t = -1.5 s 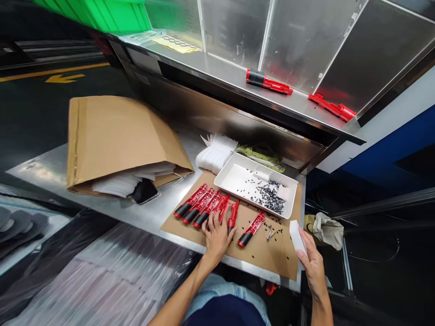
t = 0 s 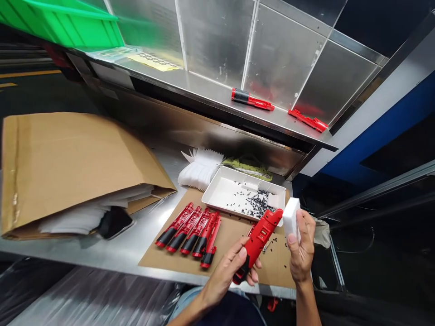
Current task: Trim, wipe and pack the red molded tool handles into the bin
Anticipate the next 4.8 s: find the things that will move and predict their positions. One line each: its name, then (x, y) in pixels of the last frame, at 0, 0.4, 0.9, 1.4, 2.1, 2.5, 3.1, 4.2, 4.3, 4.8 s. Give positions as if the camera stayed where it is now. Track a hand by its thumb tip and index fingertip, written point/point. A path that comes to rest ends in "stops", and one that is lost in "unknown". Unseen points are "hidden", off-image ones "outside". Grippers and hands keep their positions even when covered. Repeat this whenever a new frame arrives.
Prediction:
white sponge block: (291, 220) (307, 200) (310, 202) (288, 216) (256, 237) (281, 213) (283, 208) (279, 223) (291, 216) (300, 217)
red and black tool handle: (257, 244) (260, 242) (256, 246) (254, 246) (256, 238) (258, 235) (261, 228) (260, 240) (264, 235) (257, 251)
left hand: (246, 250)/(260, 242) (249, 247)/(260, 245) (248, 243)/(260, 244) (244, 240)/(259, 239) (240, 221)/(267, 243) (240, 223)/(263, 233) (248, 231)/(262, 231) (263, 259)/(261, 242) (262, 258)/(261, 240) (241, 269)/(249, 257)
right hand: (291, 235)/(298, 212) (294, 206)/(314, 190) (291, 206)/(316, 191) unknown

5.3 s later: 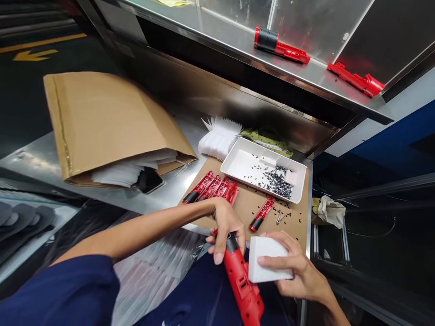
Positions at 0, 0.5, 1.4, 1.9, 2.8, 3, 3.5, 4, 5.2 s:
white sponge block: (269, 259) (274, 276) (269, 267) (314, 252) (313, 258) (311, 256) (285, 220) (310, 186) (285, 204)
red and black tool handle: (241, 281) (249, 265) (234, 267) (252, 201) (261, 209) stops
red and black tool handle: (221, 192) (221, 192) (221, 192) (221, 192) (221, 192) (221, 192) (257, 219) (276, 215) (277, 212)
left hand: (216, 265)/(257, 257) (231, 257)/(260, 253) (207, 266)/(235, 271) (247, 215)/(244, 209) (235, 215)/(235, 203) (237, 217)/(238, 203) (261, 238)/(255, 205) (262, 250)/(276, 208) (275, 238)/(279, 209)
right hand: (274, 275)/(255, 266) (279, 281)/(258, 279) (276, 284)/(257, 276) (316, 274)/(318, 248) (316, 285)/(316, 252) (314, 282)/(313, 250) (285, 229)/(283, 208) (296, 212)/(293, 191) (290, 212)/(284, 193)

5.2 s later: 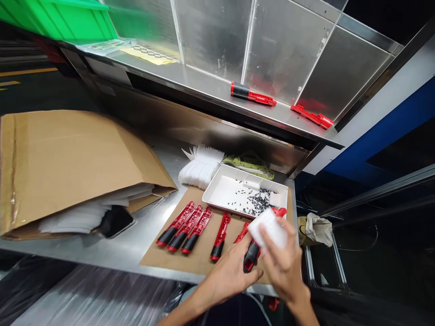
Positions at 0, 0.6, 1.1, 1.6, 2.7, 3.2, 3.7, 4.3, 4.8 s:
white sponge block: (267, 231) (279, 239) (294, 237) (289, 231) (257, 294) (265, 320) (255, 303) (267, 306) (276, 275)
red and black tool handle: (260, 241) (261, 239) (254, 241) (257, 236) (227, 325) outside outside (217, 321) (210, 233)
left hand: (262, 271)/(264, 237) (254, 271)/(263, 234) (255, 271)/(259, 233) (255, 268)/(268, 231) outside (201, 310)/(243, 297) (205, 306)/(238, 296) outside (210, 246)/(208, 231)
right hand: (273, 239)/(266, 220) (289, 244)/(282, 226) (295, 244)/(288, 228) (288, 239)/(283, 220) (267, 314)/(246, 309) (272, 318)/outside (274, 318)/outside outside/(263, 312) (281, 299)/(273, 275)

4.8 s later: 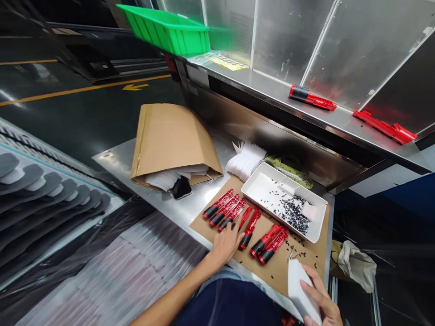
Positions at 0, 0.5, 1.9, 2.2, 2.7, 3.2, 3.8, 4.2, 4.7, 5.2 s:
white sponge block: (302, 290) (303, 290) (335, 225) (339, 224) (334, 230) (333, 231) (332, 240) (345, 244) (305, 309) outside
red and black tool handle: (232, 215) (232, 215) (289, 244) (291, 247) (293, 246) (293, 250) (284, 247) (284, 242) (244, 322) outside
left hand: (241, 232)/(241, 218) (230, 224)/(234, 214) (284, 235)/(277, 269) (287, 237)/(282, 274) (287, 237)/(295, 246) (292, 244)/(294, 241) (281, 238)/(293, 257) (274, 236)/(281, 255) (245, 290)/(245, 318) (266, 259)/(270, 280)
right hand: (305, 318)/(299, 287) (308, 313)/(302, 283) (317, 246)/(318, 225) (322, 245)/(324, 224) (313, 250)/(312, 230) (317, 248)/(316, 227) (331, 252)/(333, 231) (336, 256)/(342, 235) outside/(289, 298) outside

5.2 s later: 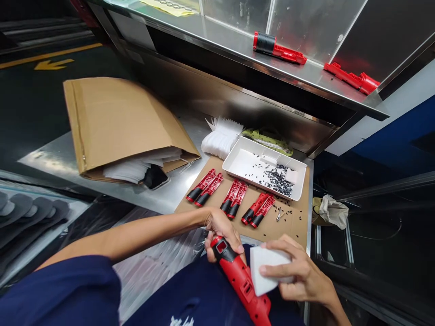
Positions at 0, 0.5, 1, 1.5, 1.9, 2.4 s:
white sponge block: (269, 269) (279, 282) (280, 285) (297, 232) (280, 168) (269, 168)
red and black tool handle: (241, 279) (240, 279) (242, 280) (241, 277) (246, 220) (244, 218)
left hand: (251, 222)/(257, 237) (243, 236)/(255, 238) (238, 257)/(255, 261) (238, 252)/(243, 268) (234, 217)/(251, 218) (230, 214)/(246, 211)
right hand: (282, 277)/(259, 278) (280, 287)/(260, 281) (289, 300)/(270, 296) (300, 248)/(288, 232) (282, 171)/(283, 163) (263, 189)/(261, 193)

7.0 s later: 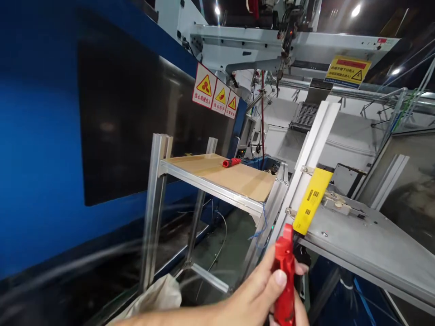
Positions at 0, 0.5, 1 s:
red and black tool handle: (284, 276) (352, 236) (386, 217)
red and black tool handle: (232, 163) (233, 160) (256, 164)
left hand: (286, 274)/(306, 259) (243, 158)/(239, 156) (256, 168)/(245, 173)

